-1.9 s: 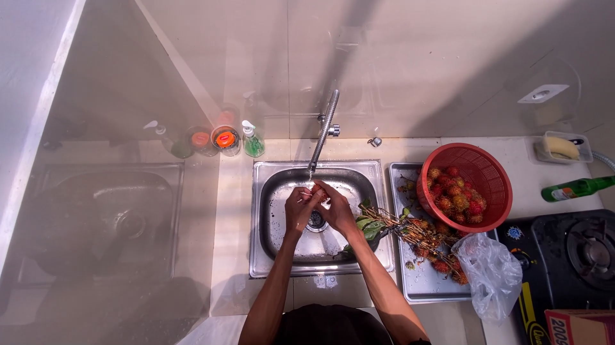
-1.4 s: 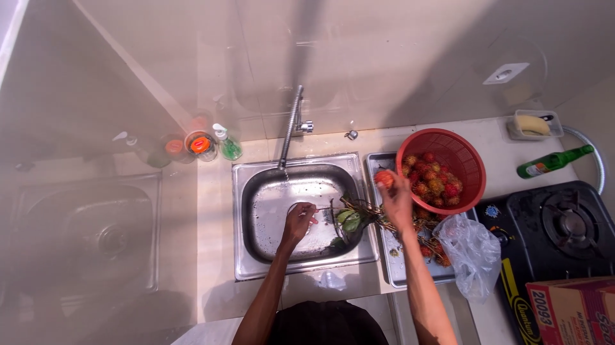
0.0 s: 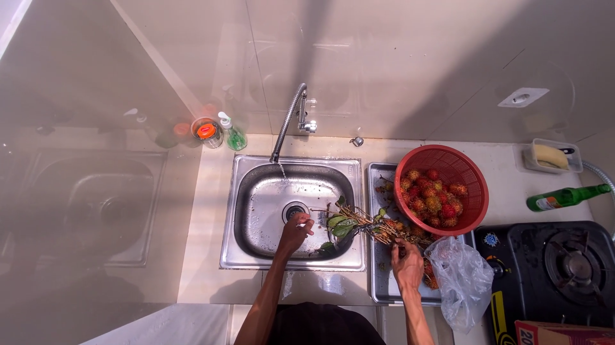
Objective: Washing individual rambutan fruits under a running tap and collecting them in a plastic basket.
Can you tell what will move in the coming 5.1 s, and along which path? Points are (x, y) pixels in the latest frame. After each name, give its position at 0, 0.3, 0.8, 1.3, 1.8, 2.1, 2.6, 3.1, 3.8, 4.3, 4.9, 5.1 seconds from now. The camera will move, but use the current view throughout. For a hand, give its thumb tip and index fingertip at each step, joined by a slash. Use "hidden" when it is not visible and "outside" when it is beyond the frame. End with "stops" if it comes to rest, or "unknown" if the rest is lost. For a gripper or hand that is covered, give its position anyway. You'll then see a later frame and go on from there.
red-orange rambutan: hidden hidden hidden hidden hidden hidden (425, 244) (434, 244) (295, 183) (279, 174) stops
left hand: (311, 222)/(310, 219) (309, 219)/(310, 214) (295, 215)/(296, 213) (323, 222)/(323, 217) (331, 228)/(330, 223) (328, 229)/(327, 223) (324, 227)/(323, 223) (314, 216)/(313, 213) (295, 183)/(294, 167) (273, 164)/(281, 167) (266, 160)/(280, 155) (274, 158)/(283, 152)
right hand: (398, 245)/(397, 239) (388, 231)/(389, 225) (395, 253)/(395, 242) (423, 243)/(427, 239) (403, 233)/(414, 238) (404, 228)/(417, 238) (417, 237)/(427, 234) (444, 244)/(440, 241) (303, 181)/(302, 174) (284, 178)/(281, 175) (280, 173)/(282, 172) (282, 172)/(285, 169)

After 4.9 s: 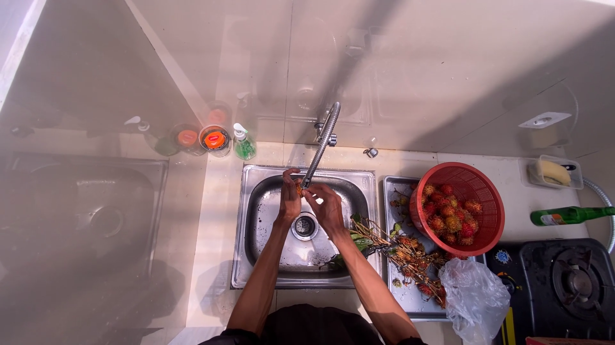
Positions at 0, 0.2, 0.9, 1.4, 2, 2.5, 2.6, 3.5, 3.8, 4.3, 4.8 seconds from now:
left hand: (286, 176)/(299, 170) (294, 175)/(303, 167) (287, 174)/(301, 170) (292, 181)/(302, 166) (285, 170)/(304, 166) (277, 169)/(305, 161) (276, 168)/(305, 162) (287, 171)/(302, 163) (284, 170)/(301, 165) (284, 169)/(301, 166) (292, 168)/(305, 172)

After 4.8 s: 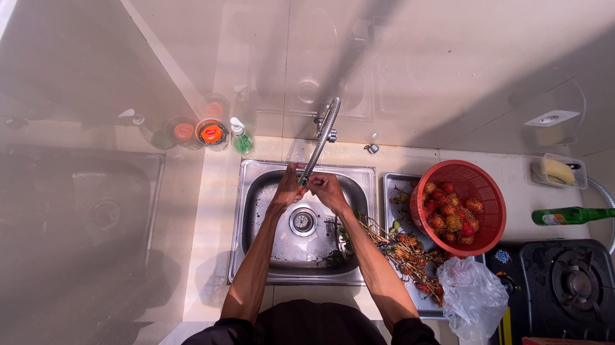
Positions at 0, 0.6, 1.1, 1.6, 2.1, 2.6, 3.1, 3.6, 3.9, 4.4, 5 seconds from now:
left hand: (291, 164)/(305, 168) (296, 168)/(303, 176) (298, 168)/(306, 165) (304, 173)/(309, 165) (304, 176)/(305, 164) (303, 183)/(302, 166) (301, 183)/(296, 161) (307, 185)/(301, 166) (301, 183)/(300, 167) (298, 169)/(306, 168) (294, 177)/(305, 176)
right hand: (305, 185)/(304, 184) (297, 193)/(294, 179) (308, 178)/(307, 189) (303, 181)/(303, 178) (291, 183)/(292, 177) (304, 175)/(296, 177) (303, 171)/(301, 173) (306, 172)/(302, 168) (309, 179)/(306, 174) (302, 188)/(308, 180) (301, 185)/(292, 177)

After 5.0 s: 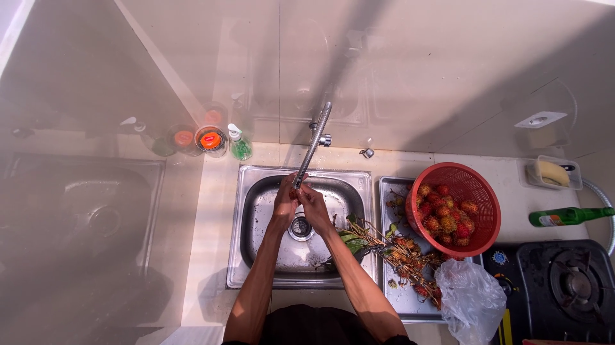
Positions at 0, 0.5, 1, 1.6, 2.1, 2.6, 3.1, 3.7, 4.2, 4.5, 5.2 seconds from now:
red-orange rambutan: (298, 191) (357, 189) (460, 214) stops
red-orange rambutan: hidden hidden hidden hidden hidden hidden (412, 244) (370, 228) (306, 200) (290, 192) (305, 183)
left hand: (291, 182)/(302, 180) (291, 193)/(298, 194) (348, 213)/(347, 210) (403, 250)/(388, 249) (390, 254)/(388, 241) (389, 254)/(387, 246) (395, 259)/(392, 252) (352, 222)/(349, 214) (311, 201)/(303, 184) (284, 183)/(287, 183) (302, 179)/(309, 172)
right hand: (297, 189)/(288, 181) (359, 188)/(355, 182) (463, 220)/(477, 204) (406, 244)/(410, 240) (393, 244)/(397, 246) (397, 249)/(399, 236) (406, 245)/(414, 244) (374, 224)/(372, 217) (317, 193)/(306, 186) (366, 220)/(383, 209) (321, 196)/(319, 186)

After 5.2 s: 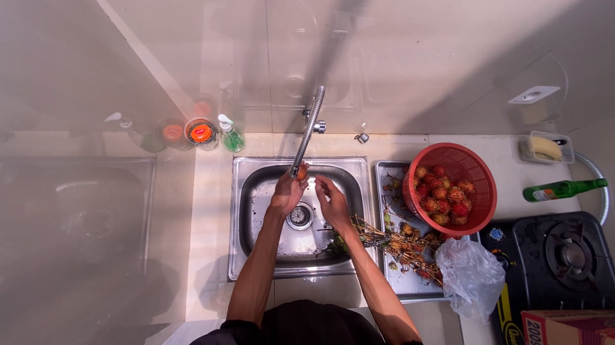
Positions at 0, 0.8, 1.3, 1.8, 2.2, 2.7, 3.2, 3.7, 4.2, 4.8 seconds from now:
left hand: (297, 169)/(304, 162) (284, 163)/(296, 174) (287, 170)/(291, 161) (288, 166)/(297, 168) (302, 167)/(302, 163) (285, 164)/(292, 164) (281, 162)/(292, 175) (289, 166)/(301, 172) (291, 163)/(301, 170) (287, 168)/(293, 170)
right hand: (317, 185)/(315, 175) (292, 191)/(298, 170) (296, 177)/(295, 166) (295, 181)/(299, 164) (300, 177)/(309, 154) (310, 175)/(308, 162) (307, 176)/(303, 165) (297, 175)/(299, 166) (294, 181)/(296, 171) (293, 177)/(297, 173)

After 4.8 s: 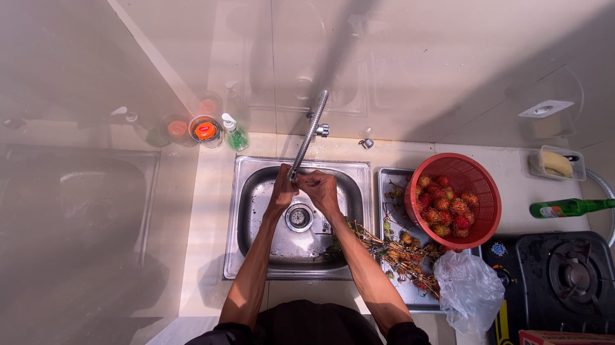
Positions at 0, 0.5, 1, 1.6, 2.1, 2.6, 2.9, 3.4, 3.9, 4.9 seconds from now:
left hand: (289, 171)/(296, 173) (289, 170)/(297, 175) (289, 170)/(297, 172) (289, 167)/(301, 176) (290, 168)/(297, 180) (291, 171)/(296, 179) (292, 185)/(292, 178) (289, 171)/(298, 175) (290, 171)/(299, 176) (290, 165)/(300, 171)

